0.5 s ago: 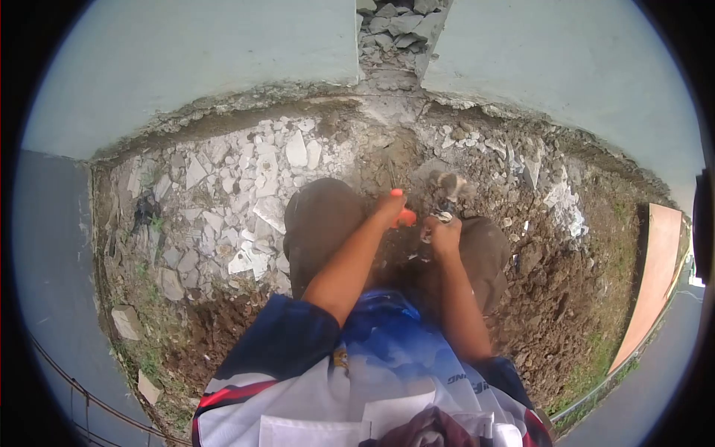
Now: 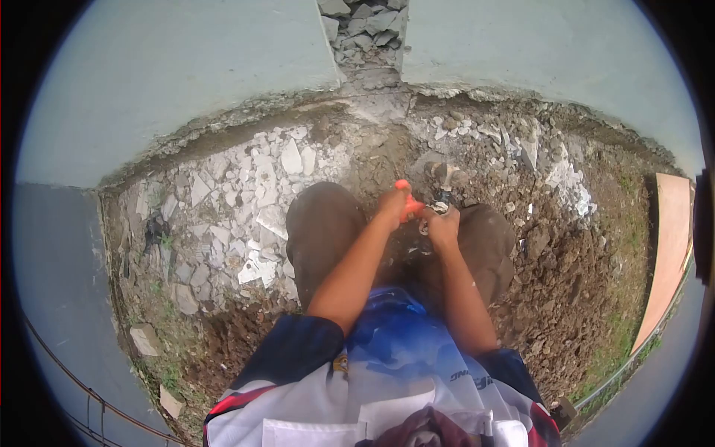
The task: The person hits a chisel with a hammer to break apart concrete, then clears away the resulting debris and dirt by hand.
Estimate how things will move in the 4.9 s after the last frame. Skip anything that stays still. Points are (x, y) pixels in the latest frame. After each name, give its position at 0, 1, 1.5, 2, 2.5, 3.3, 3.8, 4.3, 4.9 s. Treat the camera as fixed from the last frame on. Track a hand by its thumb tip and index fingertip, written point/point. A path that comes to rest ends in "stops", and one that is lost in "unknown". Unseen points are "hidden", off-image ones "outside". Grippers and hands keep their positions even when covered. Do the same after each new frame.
chisel with orange hand guard: (408, 200) (368, 179) (366, 172) (379, 187) (365, 155) (373, 186) (379, 184) (372, 173) (363, 163)
hammer with black handle: (441, 191) (406, 277) (382, 211) (440, 191) (482, 251) (428, 184) (453, 192) (487, 262) (382, 187)
left hand: (405, 188)/(407, 190) (364, 164)/(365, 163) (366, 161)/(366, 159) (379, 171)/(381, 172) (360, 136)/(369, 141) (380, 178)/(379, 178) (377, 170)/(380, 171) (368, 156)/(367, 157) (367, 150)/(373, 152)
right hand: (425, 211)/(427, 210) (388, 242)/(390, 224) (396, 226)/(399, 211) (425, 210)/(431, 203) (412, 223)/(418, 205) (418, 217)/(422, 213) (438, 219)/(441, 217) (419, 218)/(423, 212) (385, 207)/(392, 201)

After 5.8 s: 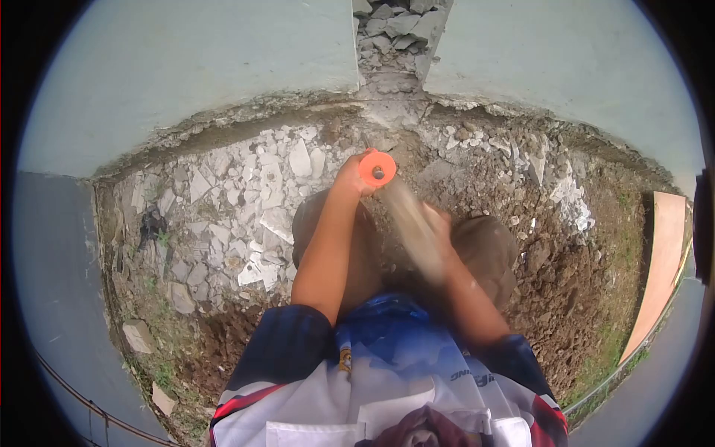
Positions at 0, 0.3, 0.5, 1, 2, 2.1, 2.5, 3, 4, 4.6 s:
chisel with orange hand guard: (377, 170) (379, 167) (378, 175) (401, 154) (410, 123) (408, 120) (407, 119) (401, 127) (307, 228) (318, 220)
hammer with black handle: (414, 229) (443, 213) (408, 194) (496, 192) (447, 140) (502, 99) (440, 138) (447, 159) (373, 172) (337, 149)
left hand: (372, 152)/(374, 150) (375, 151)/(381, 150) (380, 159)/(387, 162) (389, 142)/(399, 137) (387, 105)/(395, 97) (394, 117)/(401, 106) (389, 112)/(397, 102) (384, 108)/(391, 99) (303, 220)/(311, 216) (312, 205)/(318, 206)
right hand: (407, 217)/(408, 210) (411, 225)/(420, 205) (407, 224)/(412, 218) (469, 220)/(476, 215) (440, 172)/(453, 165) (469, 141)/(479, 128) (431, 159)/(440, 153) (444, 191)/(444, 188) (391, 193)/(395, 175) (361, 171)/(362, 155)

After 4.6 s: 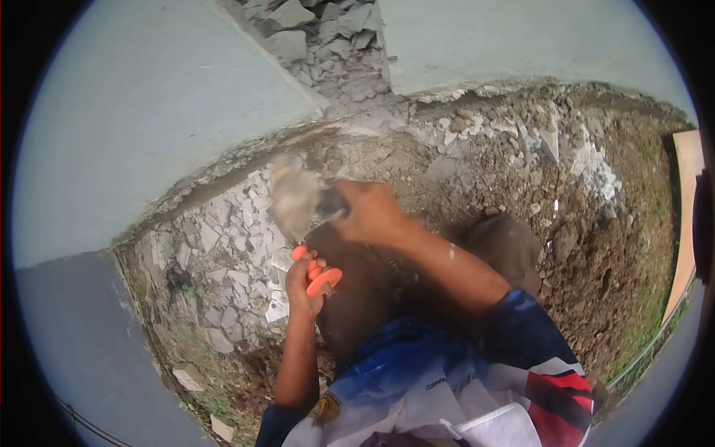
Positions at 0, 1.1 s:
hammer with black handle: (307, 201) (398, 205)
right hand: (340, 218)/(337, 199) (407, 222)/(415, 217)

